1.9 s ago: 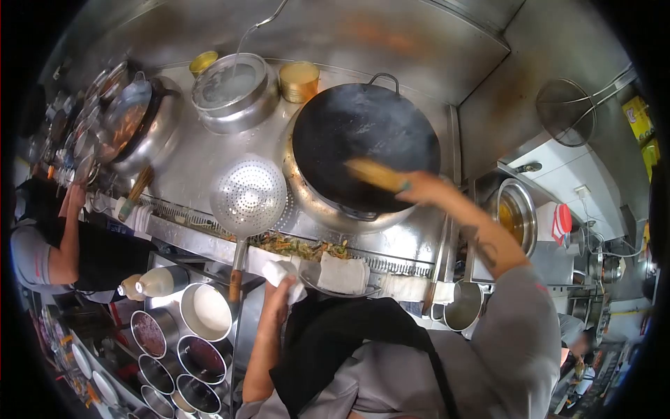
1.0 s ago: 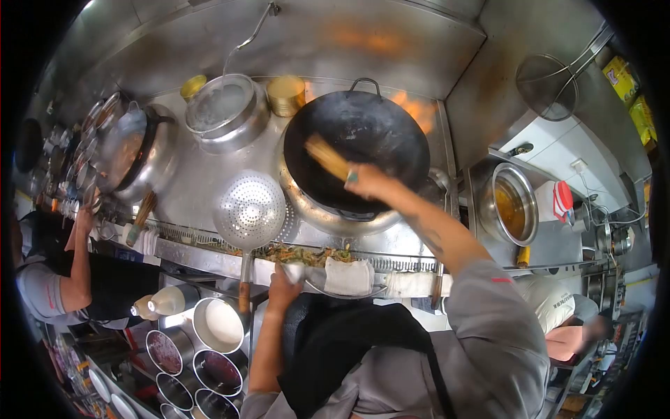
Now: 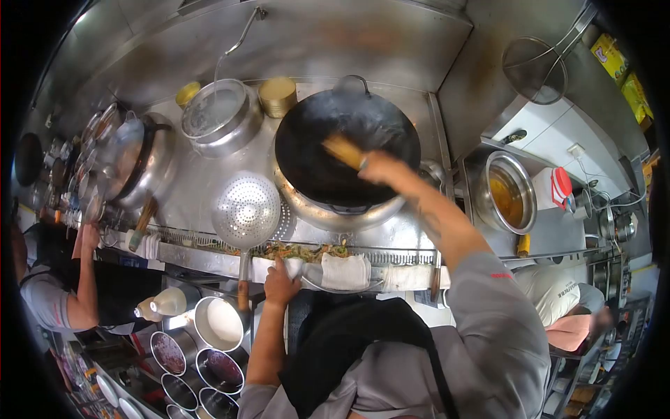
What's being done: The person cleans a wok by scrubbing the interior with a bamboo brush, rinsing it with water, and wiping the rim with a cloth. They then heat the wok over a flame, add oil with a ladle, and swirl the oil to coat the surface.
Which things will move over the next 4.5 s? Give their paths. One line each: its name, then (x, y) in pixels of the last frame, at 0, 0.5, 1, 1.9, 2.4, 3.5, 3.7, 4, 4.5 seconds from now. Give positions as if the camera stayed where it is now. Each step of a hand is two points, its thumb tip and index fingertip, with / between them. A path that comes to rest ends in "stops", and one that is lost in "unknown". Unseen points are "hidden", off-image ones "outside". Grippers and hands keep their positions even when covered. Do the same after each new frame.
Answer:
bamboo wok brush: (349, 154) (398, 90) (441, 120) (418, 261) stops
long steel ladle with wooden handle: (439, 191) (439, 191) (439, 191) (441, 217) (443, 216) (464, 205) (450, 186) (402, 174) (394, 172)
left hand: (298, 280)/(275, 257) (297, 283)/(270, 260) (339, 258)/(326, 233) (363, 239)/(358, 239) (363, 237)/(357, 237) (371, 214)/(366, 216) (370, 216)/(363, 217) (363, 216)/(354, 218) (365, 215)/(357, 215)
right hand: (364, 176)/(367, 172) (393, 115)/(402, 111) (449, 145)/(454, 135) (432, 269)/(438, 259) (436, 270)/(438, 271) (453, 279)/(457, 282) (452, 276)/(456, 276) (428, 268)/(429, 259) (415, 254)/(412, 252)

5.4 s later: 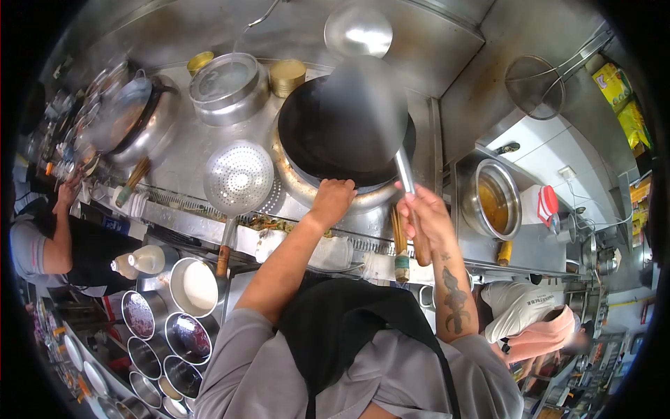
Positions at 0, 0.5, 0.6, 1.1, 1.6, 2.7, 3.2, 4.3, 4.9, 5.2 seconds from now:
long steel ladle with wooden handle: (400, 155) (374, 140) (365, 166) (368, 165) (367, 164) (442, 142) (439, 152) (392, 168) (383, 153) (383, 152)
left hand: (356, 193)/(349, 192) (355, 192)/(349, 192) (357, 192)/(350, 191) (355, 193)/(350, 192) (355, 193)/(349, 192) (347, 218)/(343, 215) (350, 212)/(344, 213) (355, 199)/(353, 191) (277, 247)/(258, 218) (279, 251)/(265, 223)
right hand: (407, 195)/(397, 188) (392, 196)/(388, 195) (382, 204)/(381, 206) (390, 208)/(386, 209) (390, 204)/(385, 204) (425, 225)/(427, 216) (421, 234)/(423, 224) (403, 229)/(402, 217) (405, 220)/(409, 197) (408, 219)/(413, 196)

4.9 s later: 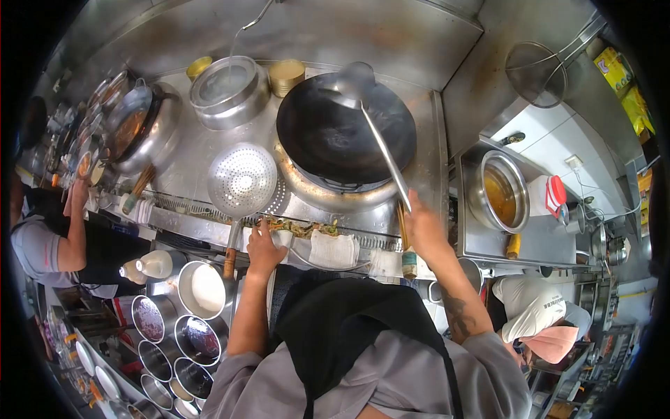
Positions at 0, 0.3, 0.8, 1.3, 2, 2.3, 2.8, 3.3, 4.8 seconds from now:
black wok: (347, 129) (347, 129) (347, 129) (347, 129) (347, 129) (347, 129) (351, 131) (355, 146) (353, 160)
long steel ladle with wooden handle: (383, 149) (383, 148) (383, 148) (383, 150) (447, 187) (439, 211) (436, 217) (433, 216) (432, 223)
small white cloth: (280, 242) (282, 242) (276, 230) (282, 231) (333, 188) (330, 186) (328, 184) (328, 215) (324, 234)
left hand: (282, 247)/(262, 220) (285, 251)/(270, 224) (281, 230)/(281, 222) (270, 211)/(293, 216) (320, 171)/(339, 176) (330, 172)/(335, 176) (336, 172)/(336, 175) (338, 208)/(341, 208) (332, 225)/(335, 226)
right hand: (409, 216)/(412, 193) (412, 215)/(416, 191) (413, 213)/(415, 188) (410, 214)/(411, 190) (440, 241)/(450, 231) (429, 257)/(439, 248) (425, 263)/(433, 249) (422, 265)/(427, 260) (432, 266)/(442, 258)

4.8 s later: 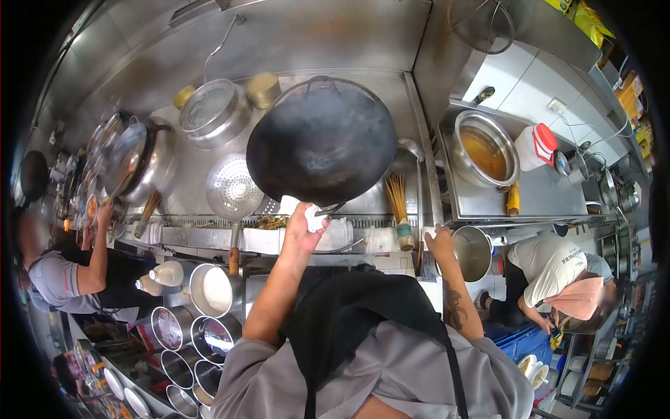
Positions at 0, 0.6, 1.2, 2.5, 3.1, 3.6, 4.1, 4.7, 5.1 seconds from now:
black wok: (321, 144) (321, 153) (320, 152) (320, 144) (320, 118) (329, 126) (328, 126) (321, 120) (321, 120)
long steel ladle with wooden handle: (421, 194) (421, 194) (421, 194) (421, 194) (420, 190) (424, 194) (422, 194) (365, 80) (243, 89)
small white cloth: (305, 213) (311, 230) (307, 226) (309, 208) (316, 184) (311, 176) (311, 175) (309, 178) (263, 232)
left hand: (311, 203)/(313, 204) (321, 224)/(322, 223) (315, 218)/(316, 219) (315, 197)/(317, 198) (322, 177)/(323, 178) (316, 165)/(319, 167) (316, 165)/(320, 167) (306, 163)/(318, 170) (270, 228)/(269, 223)
right hand: (428, 234)/(437, 225) (423, 232)/(431, 224) (419, 233)/(429, 224) (423, 228)/(433, 219) (418, 247)/(425, 236) (418, 245)/(425, 236) (418, 239)/(426, 235) (370, 136)/(371, 130) (252, 115)/(253, 114)

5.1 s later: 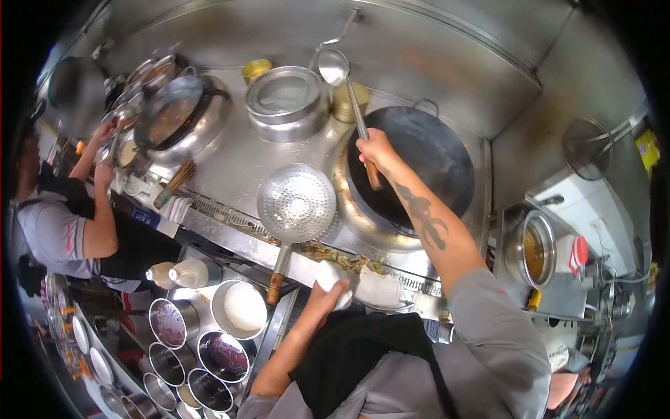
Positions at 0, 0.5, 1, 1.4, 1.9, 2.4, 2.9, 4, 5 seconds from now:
bamboo wok brush: (446, 282) (446, 282) (446, 282) (446, 282) (446, 282) (446, 282) (478, 271) (442, 201) (429, 207)
long steel ladle with wooden handle: (354, 105) (292, 112) (419, 169) (485, 189) (497, 254) (488, 266) (513, 283) stops
small white cloth: (334, 282) (284, 316) (323, 302) (364, 301) (356, 296) (369, 297) (349, 296) (312, 300) (368, 286)
left hand: (346, 282)/(341, 273) (297, 314)/(290, 304) (338, 306)/(332, 292) (379, 306)/(372, 295) (364, 288)/(363, 287) (378, 291)/(371, 285) (359, 289)/(354, 283) (315, 296)/(312, 288) (357, 266)/(377, 270)
right hand: (357, 142)/(358, 141) (311, 114)/(305, 118) (449, 193)/(432, 190) (468, 225)/(467, 226) (472, 298)/(480, 286) (459, 303)/(467, 296) (476, 287)/(476, 280) (459, 216)/(456, 202) (448, 227)/(447, 219)

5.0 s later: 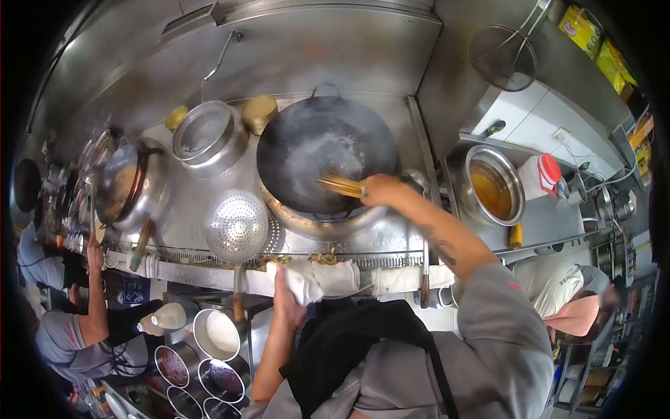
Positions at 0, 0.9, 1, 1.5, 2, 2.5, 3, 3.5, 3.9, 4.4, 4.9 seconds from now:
black wok: (327, 155) (325, 167) (323, 170) (335, 166) (358, 158) (328, 169) (324, 158) stops
bamboo wok brush: (347, 186) (437, 224) (439, 213) (343, 180) (351, 188) (438, 108) (355, 83) (382, 87) (372, 109) (379, 113) (383, 110)
small white cloth: (296, 282) (305, 233) (299, 236) (301, 235) (326, 228) (296, 231) (316, 219) (318, 218) (313, 228) (275, 302) (268, 304)
left hand: (277, 266)/(301, 264) (317, 226)/(317, 223) (308, 232)/(306, 228) (321, 243)/(302, 225) (341, 240)/(317, 215) (308, 225)/(305, 221) (324, 212)/(323, 210) (325, 213)/(320, 208) (313, 215)/(321, 218) (279, 297)/(278, 292) (272, 302)/(269, 295)
right hand: (368, 199)/(367, 191) (442, 255)/(440, 249) (446, 248)/(440, 244) (356, 199)/(351, 197) (363, 224)/(357, 212) (456, 144)/(463, 124) (357, 99)/(362, 97) (377, 108)/(381, 109) (378, 128)/(384, 124) (388, 131)/(393, 127) (381, 126)/(393, 124)

